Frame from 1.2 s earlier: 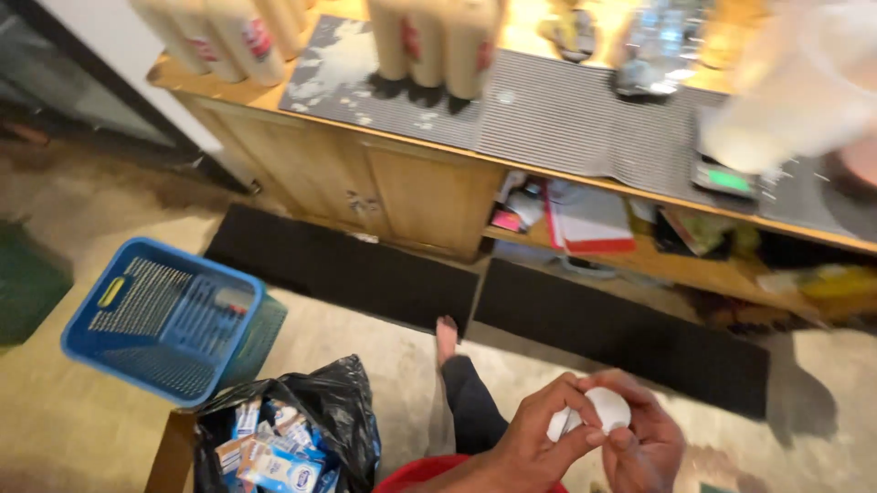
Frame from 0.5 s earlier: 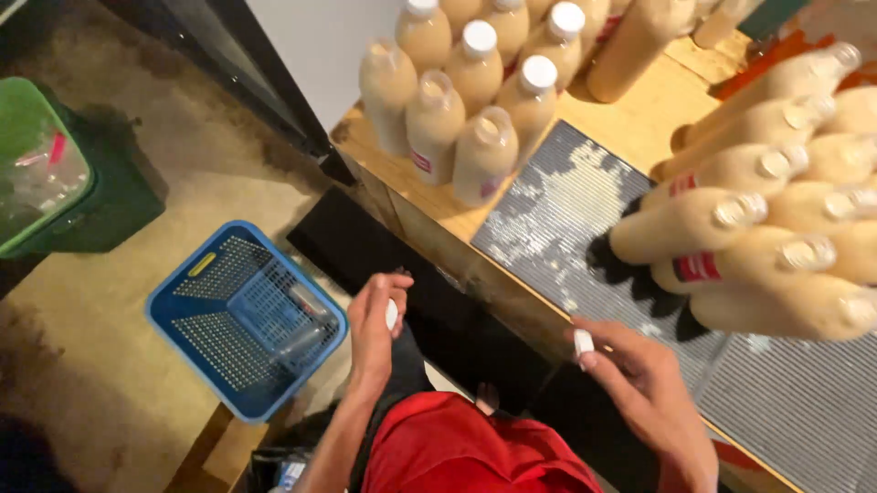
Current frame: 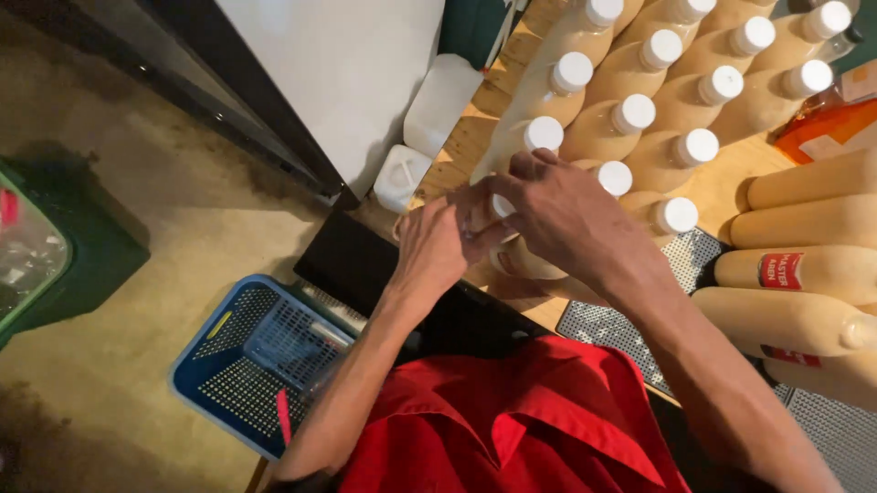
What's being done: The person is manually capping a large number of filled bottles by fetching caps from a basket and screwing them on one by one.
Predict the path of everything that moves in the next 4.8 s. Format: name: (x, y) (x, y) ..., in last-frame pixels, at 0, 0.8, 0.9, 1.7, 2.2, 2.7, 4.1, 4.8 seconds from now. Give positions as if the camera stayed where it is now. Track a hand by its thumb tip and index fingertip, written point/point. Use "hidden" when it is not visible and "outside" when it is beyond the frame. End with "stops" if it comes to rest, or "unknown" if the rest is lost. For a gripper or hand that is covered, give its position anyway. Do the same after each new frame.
white bottle cap: hidden hidden hidden hidden (614, 292) (572, 238) (573, 247) (565, 238)
left hand: (505, 226)/(495, 182) (487, 225)/(473, 186) (492, 227)/(477, 184) (535, 264)/(546, 285) (573, 270)/(554, 217) (569, 250)/(554, 221) (575, 263)/(547, 238) (566, 252)/(551, 227)
right hand: (510, 220)/(505, 197) (504, 202)/(520, 215) (504, 199)/(515, 216) (549, 338)/(540, 305) (601, 314)/(612, 271) (609, 265)/(577, 239) (590, 256)/(599, 236) (563, 244)/(602, 228)

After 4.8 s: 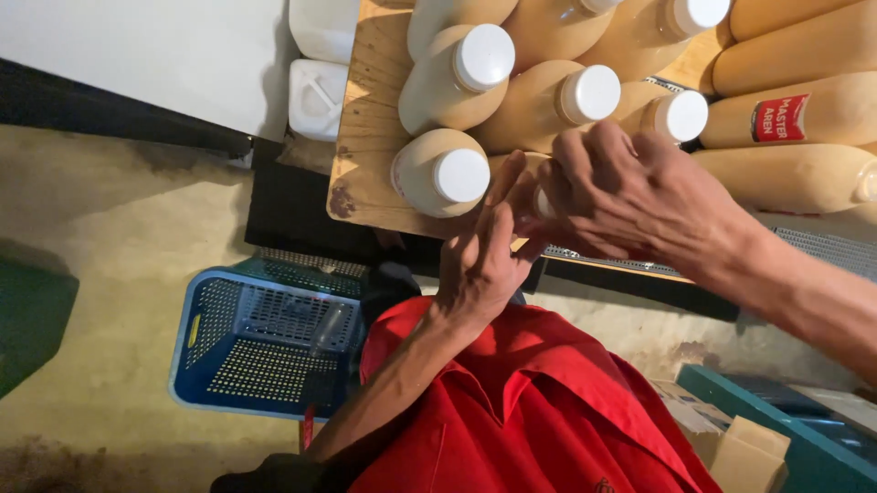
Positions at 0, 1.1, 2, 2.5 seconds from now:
white bottle cap: (545, 200) (568, 209) stops
left hand: (551, 222)/(524, 193) (598, 358)/(623, 272) (649, 245)/(623, 219) (662, 259)/(620, 217)
right hand: (543, 204)/(589, 171) (612, 419)/(616, 352) (658, 262)/(647, 235) (700, 247)/(628, 225)

